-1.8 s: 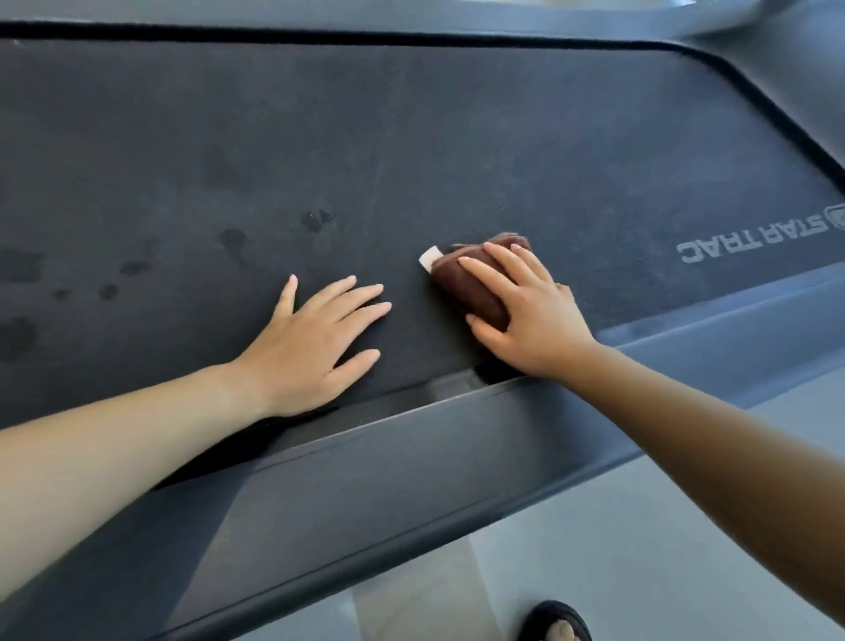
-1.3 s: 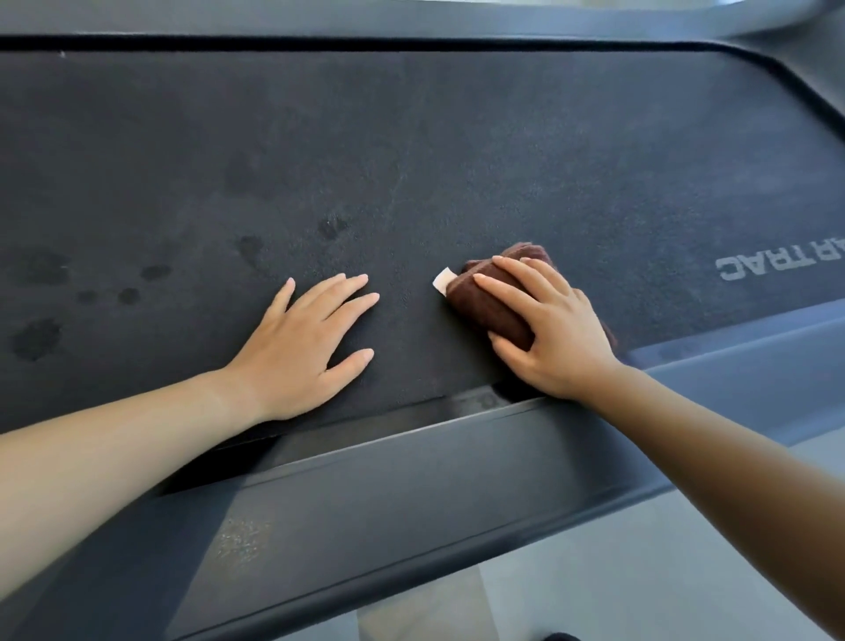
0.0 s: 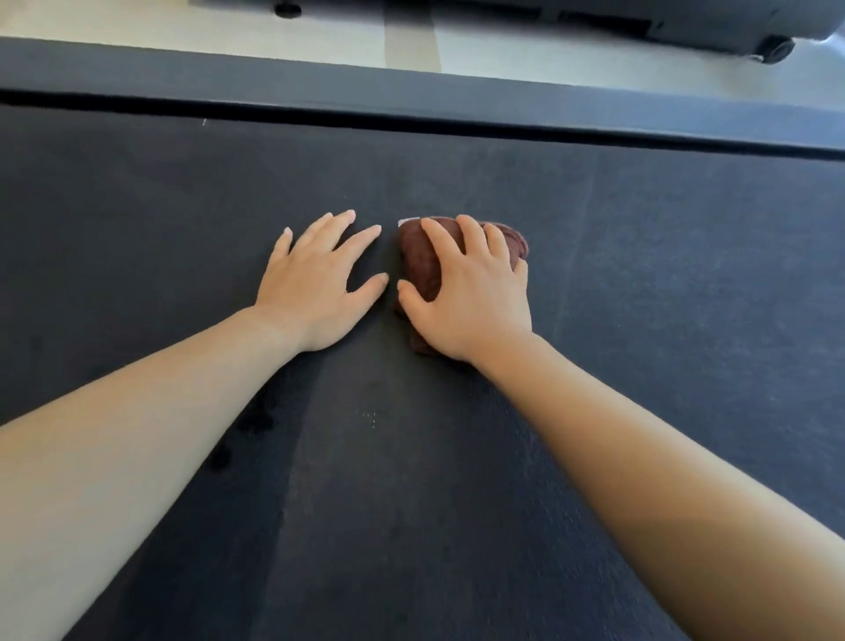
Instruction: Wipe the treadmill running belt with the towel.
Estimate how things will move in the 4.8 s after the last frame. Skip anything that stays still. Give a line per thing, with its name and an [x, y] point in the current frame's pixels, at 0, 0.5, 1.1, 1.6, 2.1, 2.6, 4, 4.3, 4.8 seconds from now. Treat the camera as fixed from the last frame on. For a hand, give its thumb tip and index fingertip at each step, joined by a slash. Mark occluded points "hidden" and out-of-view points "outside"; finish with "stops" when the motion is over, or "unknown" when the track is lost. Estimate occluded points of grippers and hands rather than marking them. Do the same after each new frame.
brown towel with white tag: [456, 271] [443, 161] [408, 449] [378, 327] [372, 307] [349, 162] [284, 150] [259, 211] [84, 518]
left hand: [383, 274]/[376, 224] [384, 270]/[367, 216] [291, 364]/[302, 309] [246, 417]/[265, 357] [246, 317]/[229, 261] [244, 314]/[232, 261] [134, 292]/[170, 232] [139, 293]/[166, 232] outside/[35, 373]
right hand: [401, 279]/[427, 218] [399, 165]/[418, 125] [356, 529]/[377, 413] [328, 338]/[343, 269] [310, 316]/[326, 248] [304, 163]/[319, 123] [239, 148]/[263, 113] [216, 211]/[243, 161] [12, 555]/[92, 439]

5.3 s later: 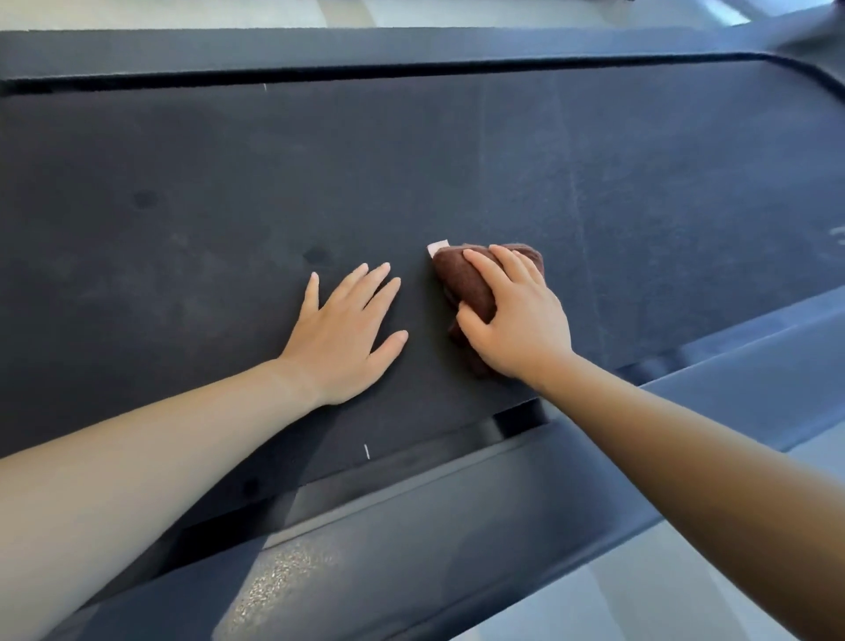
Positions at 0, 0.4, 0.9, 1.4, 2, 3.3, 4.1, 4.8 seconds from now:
brown towel with white tag: [486, 293] [487, 323] [316, 297] [259, 173] [252, 110] [152, 394] [118, 141] [178, 149]
left hand: [404, 327]/[396, 272] [400, 326]/[397, 273] [182, 324]/[178, 270] [194, 203]/[173, 161] [193, 205]/[175, 165] [38, 384]/[54, 328] [73, 207]/[49, 176] [74, 212]/[53, 176]
right hand: [463, 302]/[468, 248] [465, 349]/[463, 291] [271, 316]/[275, 255] [219, 176]/[224, 132] [222, 116]/[222, 79] [106, 413]/[129, 334] [87, 150]/[68, 108] [138, 157]/[146, 111]

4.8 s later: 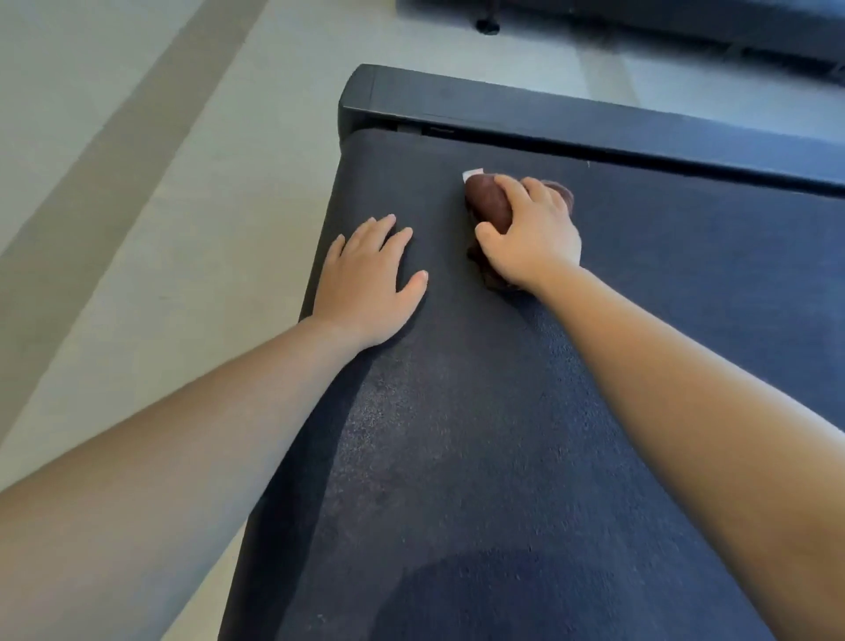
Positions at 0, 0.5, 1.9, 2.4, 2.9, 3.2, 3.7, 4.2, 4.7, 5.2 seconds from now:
brown towel with white tag: [515, 222] [415, 264] [372, 378] [329, 496] [357, 538] [379, 599] [647, 612] [670, 627] [687, 570] [623, 584]
left hand: [423, 269]/[407, 225] [356, 378]/[343, 304] [276, 507]/[270, 426] outside outside outside outside outside/[535, 560] outside/[523, 554] [436, 607]/[442, 502]
right hand: [481, 223]/[498, 177] [376, 263]/[388, 209] [305, 381]/[335, 314] [290, 544]/[298, 438] [297, 551]/[325, 454] [337, 640]/[353, 514] [620, 634]/[627, 520] outside/[645, 543] [636, 565]/[672, 487] [563, 584]/[591, 498]

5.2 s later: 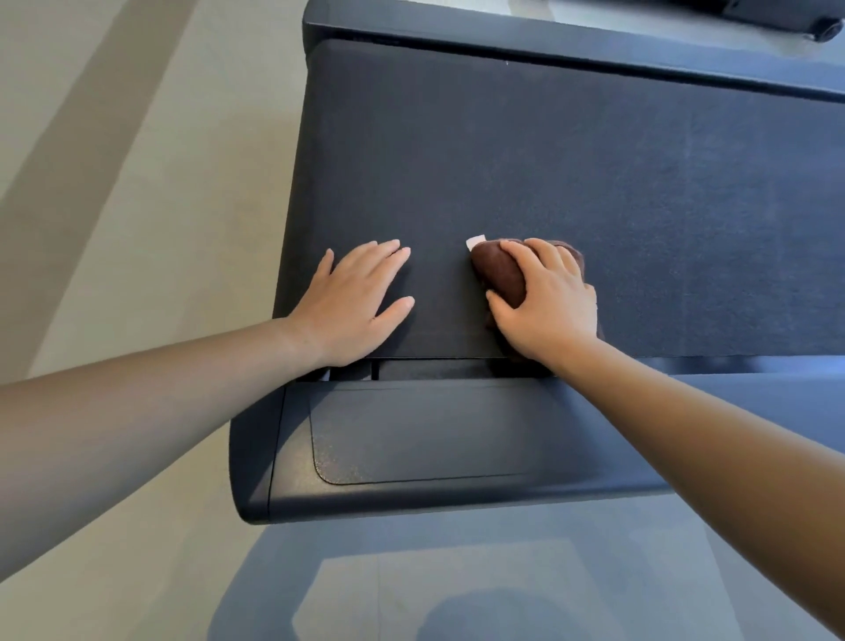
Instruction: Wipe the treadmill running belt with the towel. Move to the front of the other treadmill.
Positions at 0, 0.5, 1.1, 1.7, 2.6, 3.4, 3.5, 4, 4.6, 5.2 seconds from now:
brown towel with white tag: [526, 284] [325, 250] hidden hidden hidden outside outside outside outside outside
left hand: [408, 293]/[407, 244] [232, 291]/[231, 234] unknown
right hand: [489, 289]/[504, 240] [301, 260]/[290, 214] unknown

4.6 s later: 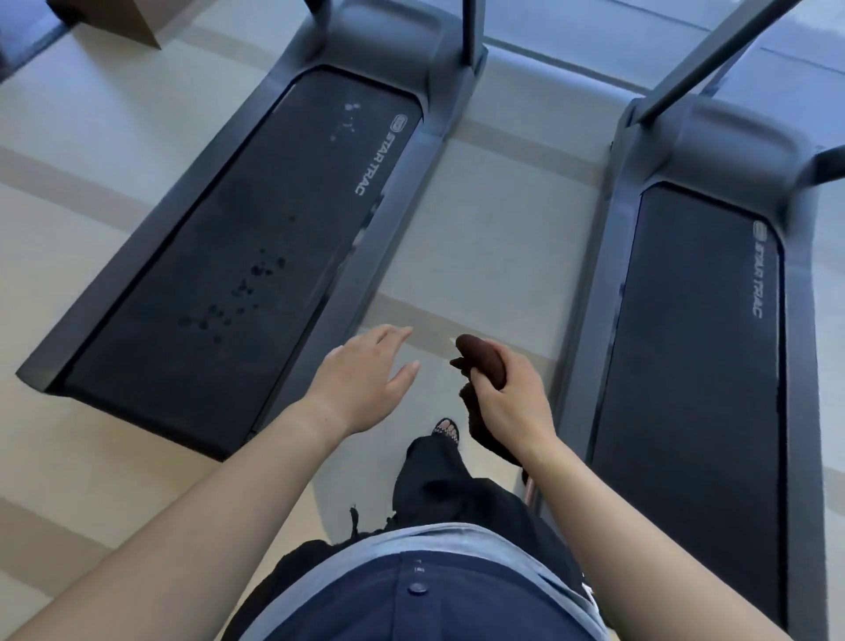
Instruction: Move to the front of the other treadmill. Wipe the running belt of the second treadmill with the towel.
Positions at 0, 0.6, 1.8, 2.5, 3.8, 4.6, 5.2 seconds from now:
brown towel with white tag: [483, 383] [528, 202] [546, 48] [448, 110] [401, 109] [394, 108] [357, 91]
left hand: [418, 357]/[410, 320] [482, 170]/[470, 154] [524, 38]/[505, 36] [428, 107]/[417, 102] [387, 123]/[378, 114] [375, 124]/[366, 114] [347, 111]/[332, 103]
right hand: [477, 371]/[466, 343] [521, 187]/[512, 172] [543, 40]/[530, 33] [444, 104]/[438, 98] [394, 113]/[390, 102] [386, 114]/[381, 103] [350, 97]/[343, 87]

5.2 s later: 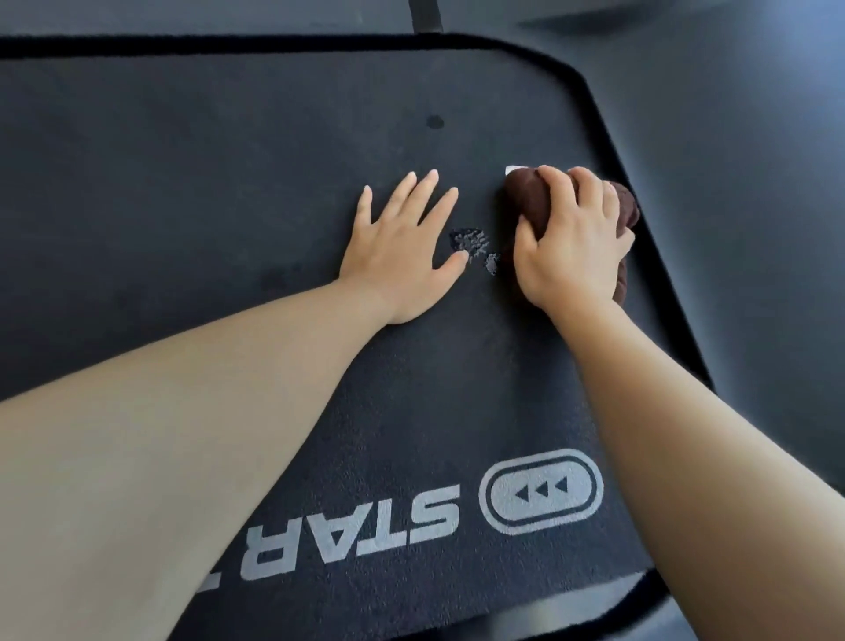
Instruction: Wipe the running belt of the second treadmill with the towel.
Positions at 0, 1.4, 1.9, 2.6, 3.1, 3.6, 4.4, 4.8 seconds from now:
brown towel with white tag: [568, 225] [515, 93] [525, 144] [511, 111] [544, 241] [480, 152] [464, 112] [495, 255]
left hand: [461, 245]/[449, 179] [466, 226]/[455, 169] [457, 167]/[441, 118] [441, 142]/[407, 89] [412, 210]/[397, 158] [387, 158]/[370, 108] [388, 158]/[373, 111] [391, 182]/[377, 139]
right hand: [525, 217]/[542, 169] [482, 91]/[483, 48] [487, 141]/[491, 96] [470, 110]/[480, 69] [490, 248]/[499, 198] [431, 145]/[445, 103] [421, 107]/[432, 67] [444, 254]/[461, 203]

